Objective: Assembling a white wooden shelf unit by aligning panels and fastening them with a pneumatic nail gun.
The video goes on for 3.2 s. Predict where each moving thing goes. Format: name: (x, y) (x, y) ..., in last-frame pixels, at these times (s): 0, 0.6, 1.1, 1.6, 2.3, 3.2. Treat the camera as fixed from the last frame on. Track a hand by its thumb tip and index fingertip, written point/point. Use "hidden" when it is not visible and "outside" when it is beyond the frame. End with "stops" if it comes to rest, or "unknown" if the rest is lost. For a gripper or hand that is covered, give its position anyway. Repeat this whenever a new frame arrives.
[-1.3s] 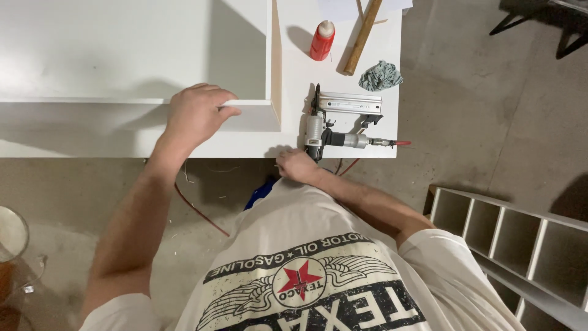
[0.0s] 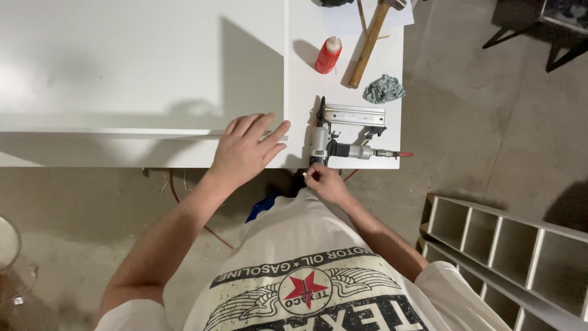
small white edging scrap: (305, 175) (312, 167) (314, 150) (287, 162) (237, 182) (96, 224)
left hand: (283, 142)/(286, 124) (289, 149)/(289, 145) (246, 164)/(243, 165) (222, 148)/(221, 147) (229, 183)/(236, 174) (94, 228)/(97, 223)
right hand: (307, 178)/(308, 177) (315, 171)/(315, 170) (318, 154)/(318, 150) (287, 173)/(291, 174) (250, 186)/(252, 182) (166, 225)/(169, 226)

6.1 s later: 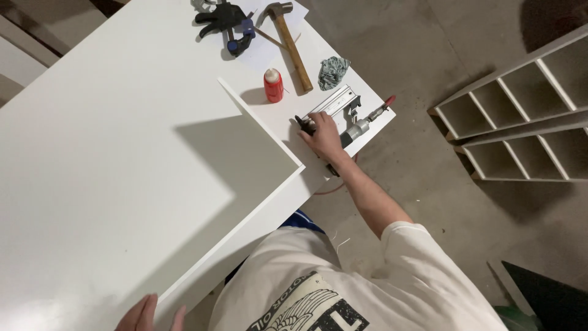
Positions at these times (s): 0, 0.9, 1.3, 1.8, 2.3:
white L-shaped panel assembly: (253, 208) (256, 208) (256, 208) (267, 181) (272, 172)
silver pneumatic nail gun: (340, 124) (332, 124) (342, 115) (346, 110) (350, 108)
left hand: (181, 307)/(153, 295) (189, 275)/(186, 267) (187, 274)/(188, 282) (205, 240)/(197, 240) (217, 233)/(210, 230)
right hand: (299, 132)/(308, 116) (315, 155)/(328, 131) (323, 140)/(331, 120) (325, 137)/(333, 116) (324, 139)/(334, 115)

